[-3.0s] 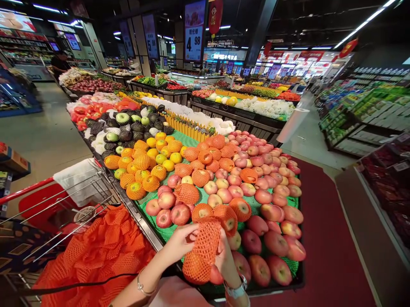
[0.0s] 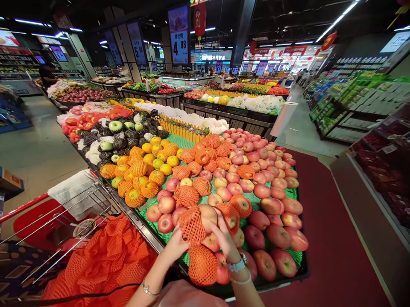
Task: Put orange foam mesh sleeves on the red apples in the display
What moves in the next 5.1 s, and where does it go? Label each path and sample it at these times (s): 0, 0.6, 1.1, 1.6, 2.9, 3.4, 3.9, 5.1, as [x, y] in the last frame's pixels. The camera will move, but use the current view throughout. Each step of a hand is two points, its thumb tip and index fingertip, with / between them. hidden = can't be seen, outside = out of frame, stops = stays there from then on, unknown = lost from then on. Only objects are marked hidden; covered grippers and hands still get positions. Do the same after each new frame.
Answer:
orange foam mesh sleeve: [192, 226] [198, 227] [193, 222] [195, 224] hidden [199, 232] [201, 232] [206, 226]
red apple: [205, 218] [203, 224] [196, 224] [198, 227] hidden [200, 233] [199, 232] [207, 223]
right hand: [211, 222]/[211, 212] [208, 226]/[206, 209] [203, 226]/[203, 220] [208, 221]/[207, 225] unknown

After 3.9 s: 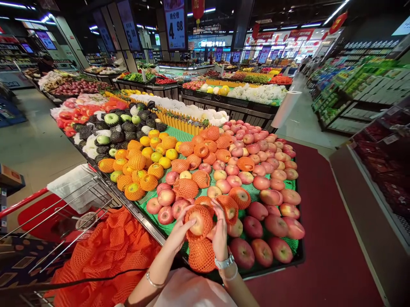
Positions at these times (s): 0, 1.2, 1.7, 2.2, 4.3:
orange foam mesh sleeve: [201, 223] [205, 217] [200, 218] [199, 224] [184, 163]
red apple: [198, 223] [206, 214] [200, 216] [201, 222] [184, 163]
left hand: [197, 219]/[195, 205] [193, 222]/[188, 197] [204, 244]/[186, 195] [206, 238]/[195, 209] [191, 155]/[184, 143]
right hand: [217, 217]/[209, 204] [199, 227]/[210, 207] [203, 227]/[204, 209] [215, 222]/[208, 207] [222, 213]/[223, 204]

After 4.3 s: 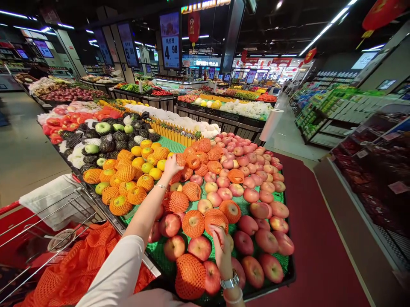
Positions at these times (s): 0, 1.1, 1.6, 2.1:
left hand: [183, 168]/[176, 155] [102, 211]/[100, 209] unknown
right hand: [212, 230]/[213, 221] [217, 239]/[213, 236] [217, 237]/[215, 236] unknown

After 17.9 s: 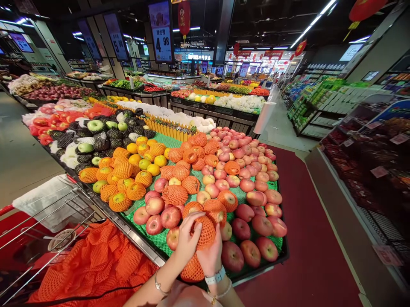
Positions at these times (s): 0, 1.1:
orange foam mesh sleeve: [204, 232] [195, 230]
red apple: [204, 233] [195, 231]

